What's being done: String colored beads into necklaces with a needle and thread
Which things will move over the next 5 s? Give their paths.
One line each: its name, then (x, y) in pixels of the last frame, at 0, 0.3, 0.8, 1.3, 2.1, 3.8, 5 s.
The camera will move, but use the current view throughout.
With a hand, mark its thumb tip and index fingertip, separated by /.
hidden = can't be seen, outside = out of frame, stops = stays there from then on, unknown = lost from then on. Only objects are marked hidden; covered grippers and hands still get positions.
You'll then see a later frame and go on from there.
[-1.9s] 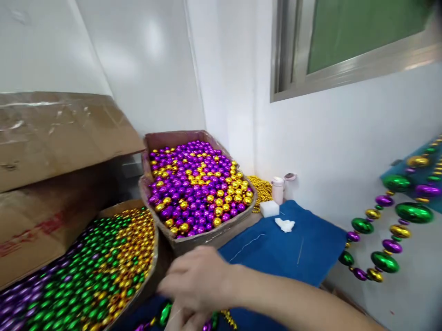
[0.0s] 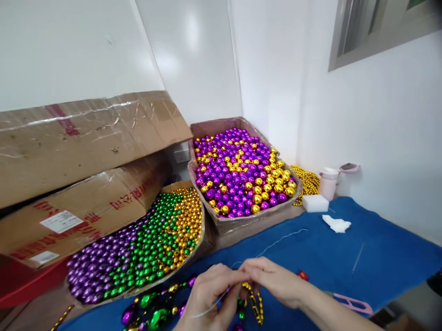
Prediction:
purple, green and gold bead necklace: (180, 303) (179, 304) (179, 304) (180, 305) (179, 304) outside (210, 292)
left hand: (241, 286)/(257, 277) (239, 282)/(246, 275) (243, 291)/(255, 281) (234, 285)/(243, 274) (217, 274)/(219, 293) (164, 218)/(155, 243) (215, 247)/(212, 266)
right hand: (243, 263)/(236, 283) (246, 277)/(248, 285) (250, 267)/(246, 273) (243, 277)/(246, 289) (260, 250)/(261, 262) (199, 226)/(212, 224) (241, 256)/(231, 257)

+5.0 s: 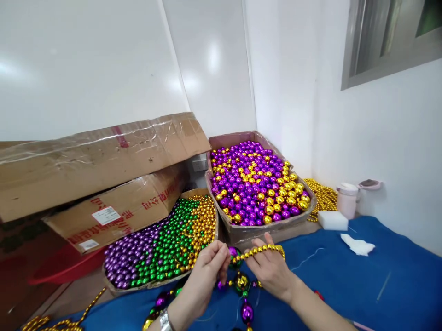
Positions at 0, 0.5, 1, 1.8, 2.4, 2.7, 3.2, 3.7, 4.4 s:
purple, green and gold bead necklace: (224, 285) (235, 287) (200, 295) (196, 296) (196, 294) (196, 296) (195, 295) (198, 293) (203, 296)
left hand: (230, 246)/(227, 262) (241, 257)/(235, 265) (240, 272)/(237, 285) (217, 268)/(218, 261) (220, 273)/(224, 282) (219, 285)/(231, 288) (222, 278)/(227, 286) (206, 266)/(208, 277) (220, 276)/(227, 278)
right hand: (253, 259)/(243, 260) (241, 250)/(232, 241) (251, 298)/(244, 297) (237, 263)/(236, 275) (229, 267)/(232, 278) (235, 282)/(240, 292) (233, 274)/(234, 282) (258, 249)/(258, 260) (239, 261)/(238, 269)

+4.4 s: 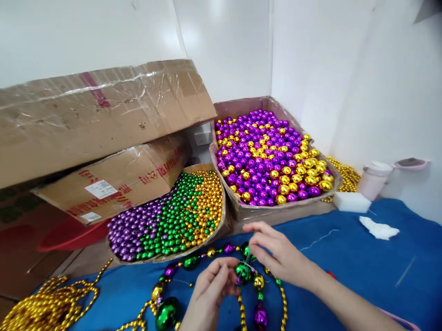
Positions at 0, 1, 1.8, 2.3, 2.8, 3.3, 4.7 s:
purple, green and gold bead necklace: (211, 285) (212, 283) (213, 282) (209, 285) (209, 285) (212, 284) (257, 254)
pink thread snips: (401, 320) (401, 320) (401, 320) (401, 320) (401, 320) (401, 320) (375, 294)
left hand: (230, 262)/(237, 263) (226, 268)/(230, 279) (225, 270)/(230, 280) (223, 271)/(229, 278) (210, 273)/(210, 289) (213, 285)/(215, 304) (272, 269)/(270, 258)
right hand: (253, 248)/(251, 256) (235, 271)/(228, 274) (229, 278)/(228, 289) (240, 273)/(246, 286) (261, 243)/(260, 248) (248, 263)/(249, 268) (369, 297)/(356, 290)

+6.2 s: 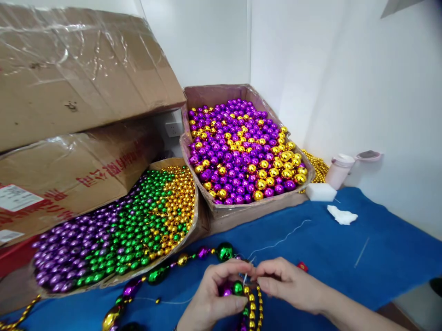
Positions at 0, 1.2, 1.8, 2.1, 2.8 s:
purple, green and gold bead necklace: (193, 280) (200, 278) (194, 280) (194, 280) (190, 292)
pink thread snips: (250, 274) (297, 311) stops
red lighter: (303, 268) (277, 271) (256, 268) (254, 271) (286, 274)
left hand: (248, 308)/(247, 271) (243, 305)/(242, 253) (243, 309)/(242, 254) (244, 309)/(243, 252) (240, 271)/(231, 224)
right hand: (256, 284)/(254, 294) (282, 279)/(271, 277) (249, 273)/(255, 279) (248, 277)/(256, 280) (282, 276)/(280, 269)

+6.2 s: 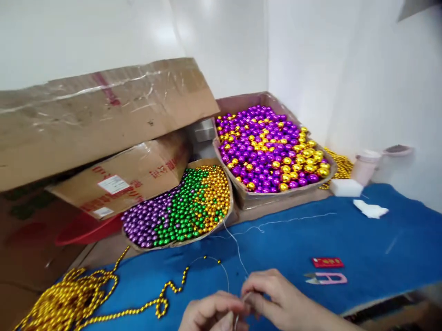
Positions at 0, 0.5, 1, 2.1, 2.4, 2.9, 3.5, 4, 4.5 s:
long strand of small gold beads: (69, 299) (69, 299) (69, 299) (69, 299) (69, 299) (47, 307) hidden outside (19, 303)
length of white thread: (237, 250) (233, 252) (221, 253) (221, 249) (220, 248) (220, 248) (220, 237) (236, 249) (220, 243)
right hand: (247, 303)/(240, 304) (251, 316)/outside unknown

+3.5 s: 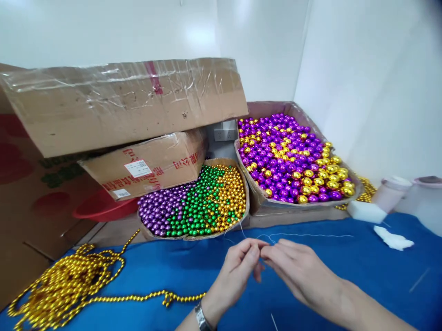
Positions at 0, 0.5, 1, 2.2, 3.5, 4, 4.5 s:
long strand of small gold beads: hidden (103, 269) (124, 253) (130, 253) (98, 271) (46, 297) (109, 277)
length of white thread: (244, 235) (258, 251) (239, 242) (251, 247) (253, 244) (243, 258) (239, 267)
left hand: (260, 250)/(269, 253) (260, 251)/(259, 257) (259, 260)/(258, 271) (255, 272)/(262, 272) (248, 280)/(247, 258) (231, 294)/(236, 262) outside
right hand: (273, 265)/(263, 270) (283, 273)/(271, 265) (264, 274)/(248, 264) (262, 268)/(252, 269) (256, 270)/(244, 264) (262, 260)/(260, 270) (283, 305)/(284, 314)

